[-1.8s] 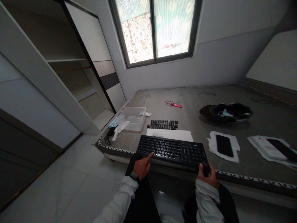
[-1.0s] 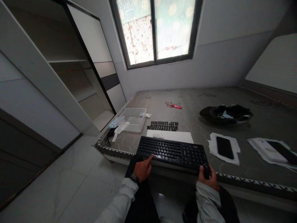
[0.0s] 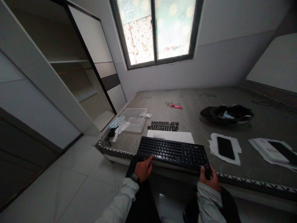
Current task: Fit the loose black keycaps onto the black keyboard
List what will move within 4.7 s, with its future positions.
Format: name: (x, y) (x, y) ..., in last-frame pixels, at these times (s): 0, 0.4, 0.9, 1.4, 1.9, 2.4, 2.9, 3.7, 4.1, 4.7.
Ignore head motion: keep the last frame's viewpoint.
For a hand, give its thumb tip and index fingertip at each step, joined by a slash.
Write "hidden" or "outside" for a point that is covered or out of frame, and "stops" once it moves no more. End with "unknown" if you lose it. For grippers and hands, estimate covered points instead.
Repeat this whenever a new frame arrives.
black keyboard: (173, 154) (172, 153) (170, 152) (161, 149) (156, 149) (155, 148) (154, 147) (151, 146) stops
black prying tool: (208, 172) (211, 174) (209, 174) (198, 170) (191, 167) (198, 172) (206, 171) (175, 133) stops
left hand: (150, 165)/(153, 155) (151, 162)/(153, 155) (150, 160)/(151, 154) (144, 157)/(143, 152) (141, 157)/(141, 151) (158, 147)/(160, 145) (164, 142)/(165, 139) stops
right hand: (201, 166)/(209, 167) (204, 168)/(210, 166) (202, 168)/(208, 165) (191, 164)/(195, 161) (186, 162)/(190, 158) (192, 165)/(194, 165) (197, 162)/(200, 166) (170, 128)/(171, 134) (168, 128)/(171, 133) (171, 129)/(172, 135)

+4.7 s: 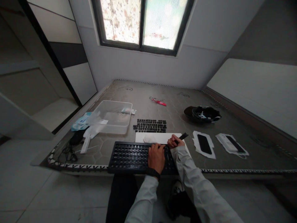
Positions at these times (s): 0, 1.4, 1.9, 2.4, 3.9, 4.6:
black keyboard: (147, 159) (148, 158) (149, 158) (148, 158) (154, 160) (155, 162)
black prying tool: (180, 139) (174, 144) hidden hidden (200, 186) (201, 183)
right hand: (174, 135)/(174, 140) (168, 138)/(168, 145) unknown

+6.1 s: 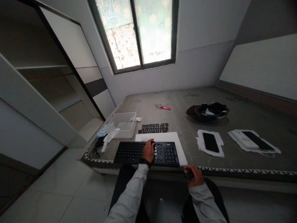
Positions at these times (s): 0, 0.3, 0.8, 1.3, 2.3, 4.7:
black prying tool: (189, 175) (189, 174) (185, 176) (163, 150) (158, 142) (174, 118)
right hand: (187, 171)/(184, 169) (186, 170)/(182, 167) (183, 169)/(181, 166) (160, 145)/(159, 143) (158, 142)/(156, 141) (173, 120)/(173, 120)

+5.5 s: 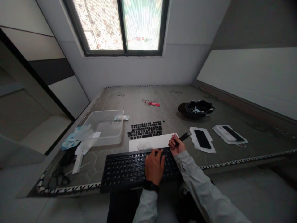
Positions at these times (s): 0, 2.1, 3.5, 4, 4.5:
black prying tool: (182, 138) (175, 152) (169, 150) (169, 151) (169, 148)
left hand: (163, 157)/(163, 150) (161, 154)/(164, 153) (160, 152)/(161, 149) stops
right hand: (175, 134)/(173, 138) (166, 147)/(168, 157) (164, 150)/(161, 149) (166, 151)/(162, 149) (162, 150)/(162, 148)

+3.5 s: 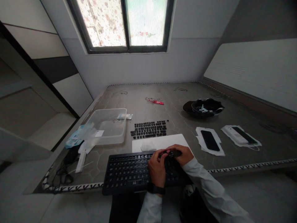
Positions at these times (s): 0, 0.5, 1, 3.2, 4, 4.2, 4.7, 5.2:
black keyboard: (148, 171) (148, 171) (148, 171) (150, 160) (148, 170) stops
black prying tool: (174, 153) (175, 154) (175, 150) (176, 116) (189, 135) (186, 143) (181, 146) (179, 145)
black keycap: hidden hidden (167, 150) (171, 120) stops
left hand: (165, 154)/(166, 151) (165, 154)/(167, 151) (164, 154)/(167, 150) (164, 154)/(165, 150) (165, 162)/(166, 156) (166, 163)/(165, 156) (164, 162)/(165, 156) (161, 161)/(166, 156)
right hand: (169, 152)/(166, 151) (171, 153)/(167, 151) (167, 152)/(167, 150) (174, 118)/(175, 119) (183, 129)/(180, 136) (180, 136)/(178, 146) (174, 140)/(174, 149) (172, 141)/(174, 148)

